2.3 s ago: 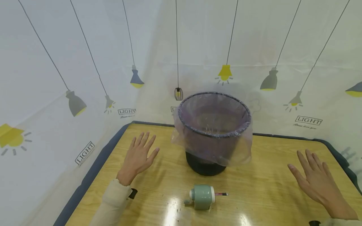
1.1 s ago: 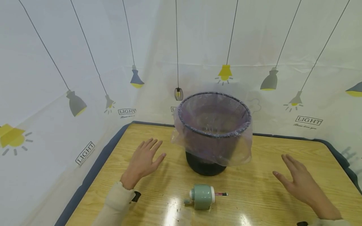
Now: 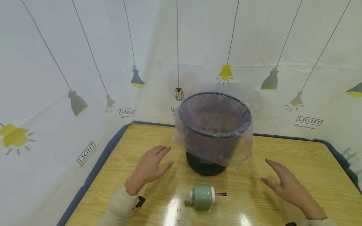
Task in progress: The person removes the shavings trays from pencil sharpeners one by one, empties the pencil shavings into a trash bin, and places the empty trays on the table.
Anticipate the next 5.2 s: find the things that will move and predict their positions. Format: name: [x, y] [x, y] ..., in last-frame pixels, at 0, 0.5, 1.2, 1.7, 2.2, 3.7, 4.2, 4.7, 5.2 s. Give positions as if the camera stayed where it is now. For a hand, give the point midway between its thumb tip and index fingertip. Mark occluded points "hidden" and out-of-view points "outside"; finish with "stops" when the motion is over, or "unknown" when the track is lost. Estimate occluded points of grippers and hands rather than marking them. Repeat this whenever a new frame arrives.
left hand: [172, 153] [177, 156] [183, 162] [187, 166] [195, 172] [208, 191] stops
right hand: [259, 165] [254, 169] [247, 171] [245, 172] [242, 174] [240, 177] stops

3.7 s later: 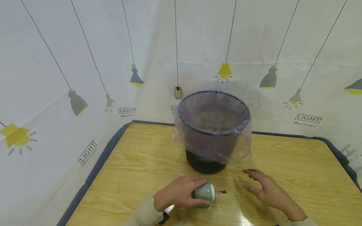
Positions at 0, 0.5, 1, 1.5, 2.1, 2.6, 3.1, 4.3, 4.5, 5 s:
green pencil sharpener with inserted pencil: [203, 195] [203, 195] [203, 194] [203, 194] [204, 191] [205, 190] [206, 188] [211, 188] stops
left hand: [208, 189] [207, 190] [208, 189] [208, 189] [209, 187] [210, 185] [211, 184] [216, 184] stops
right hand: [240, 175] [239, 175] [238, 175] [238, 175] [235, 176] [231, 179] [226, 183] [218, 187] stops

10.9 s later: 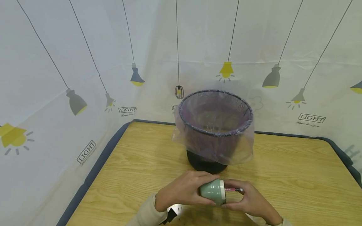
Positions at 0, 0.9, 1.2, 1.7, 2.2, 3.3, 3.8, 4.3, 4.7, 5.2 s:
green pencil sharpener with inserted pencil: [212, 192] [209, 191] [207, 190] [206, 190] [204, 189] [200, 188] [198, 189] [198, 189] [198, 190] [199, 192]
clear plastic shavings tray: hidden [224, 194] [224, 193] [224, 193] [224, 192] [227, 191] [231, 187] [237, 184] [238, 183] [240, 182]
left hand: [217, 187] [214, 186] [213, 186] [212, 186] [210, 185] [206, 184] [204, 184] [204, 184] [204, 185] [204, 187]
right hand: [219, 189] [222, 188] [222, 188] [224, 188] [225, 187] [230, 186] [234, 184] [239, 180] [241, 179] [242, 178]

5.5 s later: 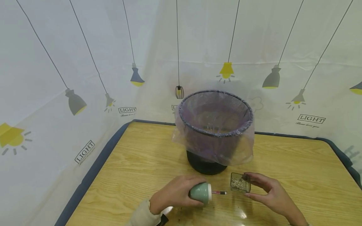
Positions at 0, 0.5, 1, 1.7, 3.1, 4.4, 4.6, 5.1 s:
clear plastic shavings tray: [240, 183] [241, 183] [241, 183] [243, 183] [247, 181] [251, 181] [252, 181] [255, 178]
left hand: [205, 189] [205, 191] [206, 192] [206, 194] [197, 156] [202, 131] stops
right hand: [243, 179] [244, 179] [243, 179] [245, 179] [248, 178] [253, 178] [254, 177] [259, 175]

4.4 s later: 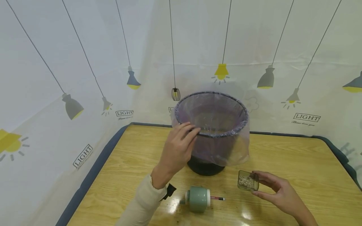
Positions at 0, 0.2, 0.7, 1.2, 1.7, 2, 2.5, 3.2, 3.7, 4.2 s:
clear plastic shavings tray: [248, 181] [249, 181] [252, 177] [260, 169] [269, 158] [274, 153] [279, 140] [260, 126] [244, 122] [235, 121]
black trash bin with purple liner: [210, 132] [210, 132] [211, 134] [212, 137] [213, 139] stops
left hand: [198, 132] [198, 132] [196, 134] [197, 137] [197, 140] [197, 140] [196, 141] stops
right hand: [250, 177] [251, 177] [255, 175] [263, 167] [271, 156] [277, 151] [281, 139] [262, 127] [247, 124] [237, 124]

